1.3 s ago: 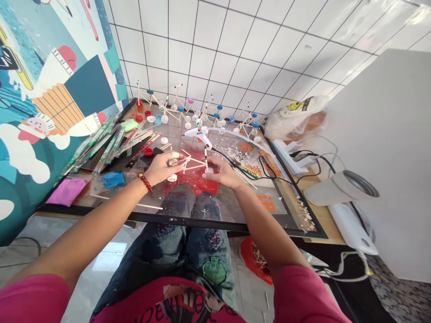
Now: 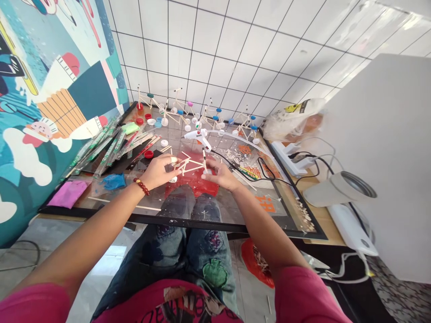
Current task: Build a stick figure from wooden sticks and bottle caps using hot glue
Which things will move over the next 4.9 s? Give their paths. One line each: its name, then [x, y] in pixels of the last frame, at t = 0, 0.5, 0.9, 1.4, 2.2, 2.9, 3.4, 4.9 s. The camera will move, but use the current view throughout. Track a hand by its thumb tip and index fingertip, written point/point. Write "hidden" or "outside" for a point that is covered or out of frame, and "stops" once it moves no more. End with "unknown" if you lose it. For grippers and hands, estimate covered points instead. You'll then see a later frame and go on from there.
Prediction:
left hand: [181, 171]/[182, 164] [181, 172]/[182, 164] [181, 178]/[182, 162] [177, 184]/[181, 158] [179, 185]/[181, 158] [183, 171]/[180, 170] [182, 170]/[180, 171] [185, 172]/[180, 174]

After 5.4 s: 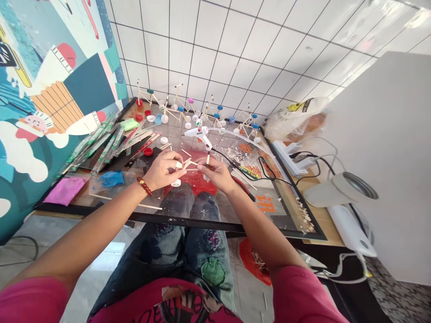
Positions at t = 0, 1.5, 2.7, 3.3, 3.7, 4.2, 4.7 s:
left hand: [186, 170]/[181, 174] [186, 172]/[189, 163] [186, 172]/[186, 168] stops
right hand: [197, 167]/[197, 168] [199, 166]/[200, 169] [204, 180]/[201, 166] [203, 180]/[199, 168] [203, 176]/[198, 164] [204, 180]/[199, 166] [204, 181]/[203, 166]

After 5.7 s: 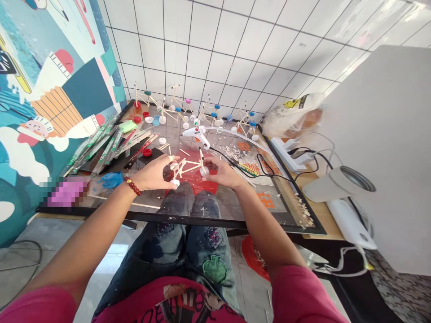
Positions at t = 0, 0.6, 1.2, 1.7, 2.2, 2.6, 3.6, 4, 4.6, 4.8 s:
left hand: [177, 187]/[180, 160] [175, 184]/[180, 160] [175, 184]/[180, 159] [175, 185]/[179, 170] [176, 186]/[180, 158] [175, 187]/[180, 160] [177, 184]/[179, 163] [179, 179]/[180, 156] stops

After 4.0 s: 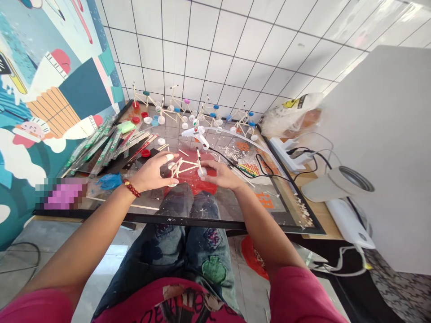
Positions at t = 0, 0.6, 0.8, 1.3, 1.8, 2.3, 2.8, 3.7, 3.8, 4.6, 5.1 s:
wooden stick model with white bottle caps: [187, 167] [187, 167] [186, 167] [186, 161] [187, 157] [187, 157] [186, 158] [179, 148] stops
white hot glue gun: [196, 133] [196, 133] [196, 133] [196, 133] [196, 133] [196, 133] [196, 133] [201, 124] [203, 113] [201, 101] [213, 98]
left hand: [178, 180]/[179, 157] [175, 186]/[179, 159] [175, 188]/[180, 158] [151, 138]/[152, 137] [172, 152]/[170, 142] [167, 187]/[172, 156] [168, 190]/[169, 158] [143, 141]/[143, 133] [180, 120]/[181, 125] [213, 109]/[213, 121] [215, 117]/[218, 125]
right hand: [201, 178]/[196, 165] [201, 180]/[196, 167] [200, 181]/[195, 167] [199, 180]/[197, 165] [200, 181]/[196, 164] [199, 184]/[197, 161] [199, 184]/[197, 160] [202, 133]/[203, 131] [208, 122]/[208, 119] [213, 119]/[210, 116] [219, 115]/[220, 113]

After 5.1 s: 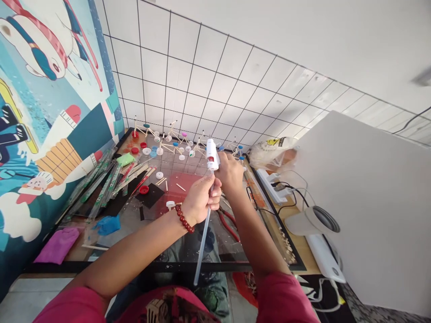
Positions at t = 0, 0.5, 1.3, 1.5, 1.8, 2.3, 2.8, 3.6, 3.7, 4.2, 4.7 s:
wooden stick model with white bottle caps: [176, 205] [180, 207] [183, 209] [185, 209] [184, 210] [182, 211] stops
white hot glue gun: [212, 155] [231, 151] [244, 196] [240, 197] [220, 205] [208, 210] [197, 210] [190, 210] [191, 210] [197, 211] [193, 215]
left hand: [214, 174]/[217, 185] [237, 184]/[240, 187] [170, 226]/[176, 199] [171, 227]/[175, 200] [171, 228]/[174, 199] [169, 228]/[173, 199] stops
right hand: [216, 162]/[216, 158] [225, 158]/[225, 160] [240, 205]/[239, 206] [235, 205]/[235, 208] [214, 214]/[222, 218] [208, 218]/[218, 224] [201, 217]/[215, 223] [196, 217]/[209, 224] [197, 218]/[209, 225] [201, 219]/[212, 226] [198, 223]/[211, 232]

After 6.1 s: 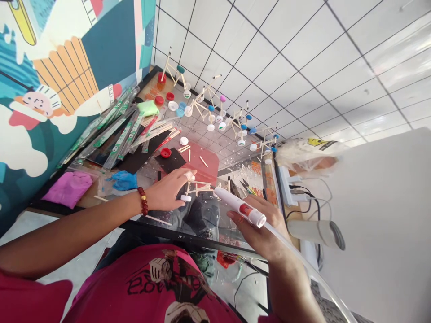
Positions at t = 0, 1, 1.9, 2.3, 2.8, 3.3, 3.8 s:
white hot glue gun: [240, 205] [247, 220] [240, 211] [239, 216] [253, 215] [269, 157] [234, 139]
right hand: [232, 209]/[247, 223] [237, 223]/[246, 232] [230, 213]/[240, 226] [231, 218]/[242, 230] [239, 219]/[242, 221] [253, 164]/[253, 162] [227, 145]/[229, 143]

